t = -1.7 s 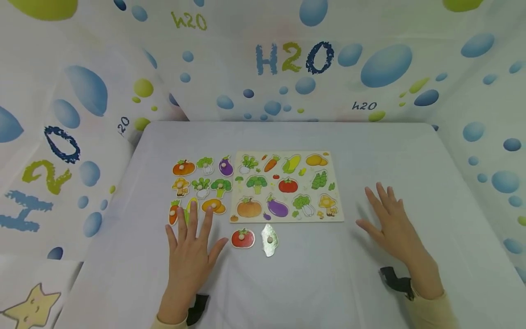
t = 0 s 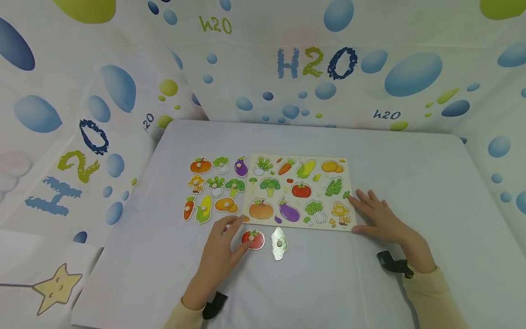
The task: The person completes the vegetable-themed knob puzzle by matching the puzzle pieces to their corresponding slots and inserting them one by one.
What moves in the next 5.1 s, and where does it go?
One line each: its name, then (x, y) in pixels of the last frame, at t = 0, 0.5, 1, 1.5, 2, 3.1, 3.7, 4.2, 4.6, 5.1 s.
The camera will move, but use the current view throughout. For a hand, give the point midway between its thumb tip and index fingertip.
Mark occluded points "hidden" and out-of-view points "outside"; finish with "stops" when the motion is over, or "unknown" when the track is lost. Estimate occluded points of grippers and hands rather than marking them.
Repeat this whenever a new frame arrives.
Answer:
red tomato puzzle piece: (253, 239) (253, 239) (253, 240) (253, 241) (253, 242) (253, 244) (250, 241) (250, 215) (268, 193) (295, 187)
left hand: (243, 231) (248, 237) (247, 238) (248, 239) (248, 240) (248, 242) (245, 239) (244, 216) (263, 193) (288, 186)

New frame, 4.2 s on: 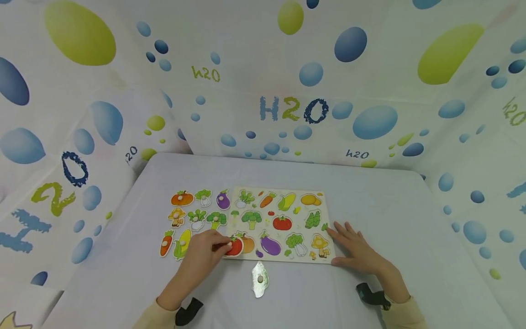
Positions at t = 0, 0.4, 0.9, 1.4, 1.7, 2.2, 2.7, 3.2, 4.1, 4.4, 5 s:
red tomato puzzle piece: (232, 245) (250, 222) (276, 216) (283, 218) (282, 220) stops
left hand: (226, 246) (245, 222) (270, 215) (277, 215) (277, 217) (277, 220) (277, 222) (277, 222) (273, 216) (266, 222) (252, 259)

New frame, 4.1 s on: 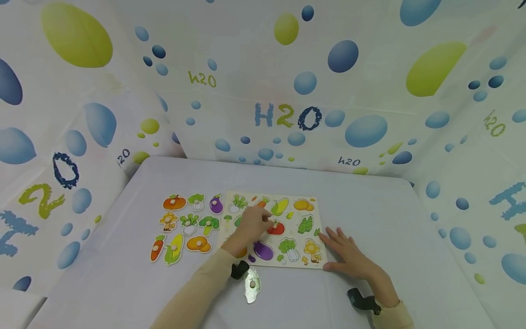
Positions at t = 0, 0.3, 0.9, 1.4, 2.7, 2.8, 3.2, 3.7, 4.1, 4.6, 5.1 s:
green pea pod puzzle piece: (252, 284) (252, 284) (252, 284) (252, 284) (252, 285) (251, 285) (251, 284) (252, 282) (257, 257) (273, 235) (293, 224)
left hand: (267, 220) (260, 226) (245, 263) (247, 279) (249, 286) (249, 287) (249, 287) (249, 285) (253, 259) (268, 238) (286, 226)

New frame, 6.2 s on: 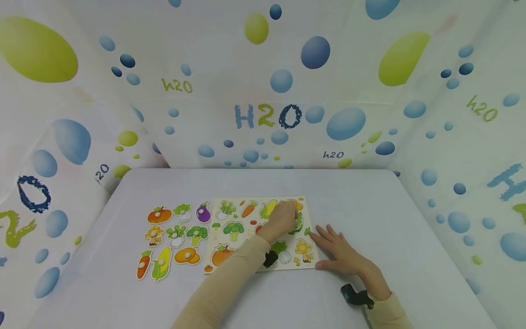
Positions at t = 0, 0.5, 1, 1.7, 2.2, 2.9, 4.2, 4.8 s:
left hand: (288, 222) (287, 223) (288, 224) (288, 224) (289, 218) (248, 212) (177, 240) (184, 252)

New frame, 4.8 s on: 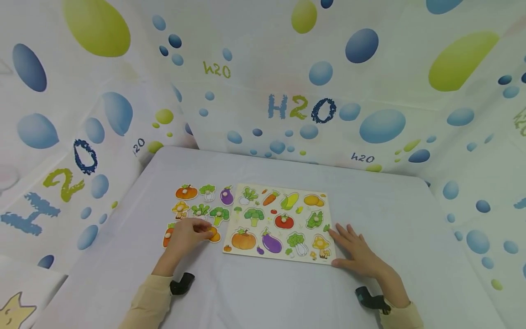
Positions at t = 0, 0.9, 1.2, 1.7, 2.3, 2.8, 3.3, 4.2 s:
orange-brown potato puzzle piece: (210, 234) (209, 234) (210, 234) (217, 222) (245, 204) (282, 194) (307, 192) (314, 199)
left hand: (206, 231) (206, 233) (205, 233) (212, 221) (241, 202) (276, 192) (301, 189) (308, 195)

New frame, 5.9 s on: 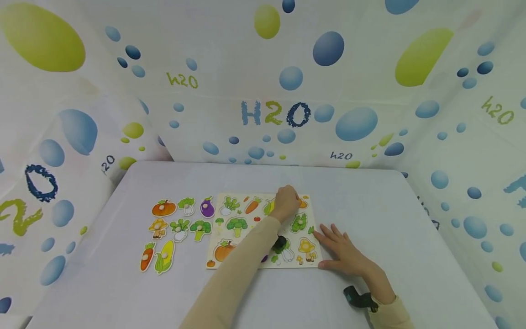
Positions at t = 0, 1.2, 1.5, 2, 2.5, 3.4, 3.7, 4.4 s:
left hand: (291, 200) (263, 194) (236, 200) (164, 217) (158, 246) (157, 256) stops

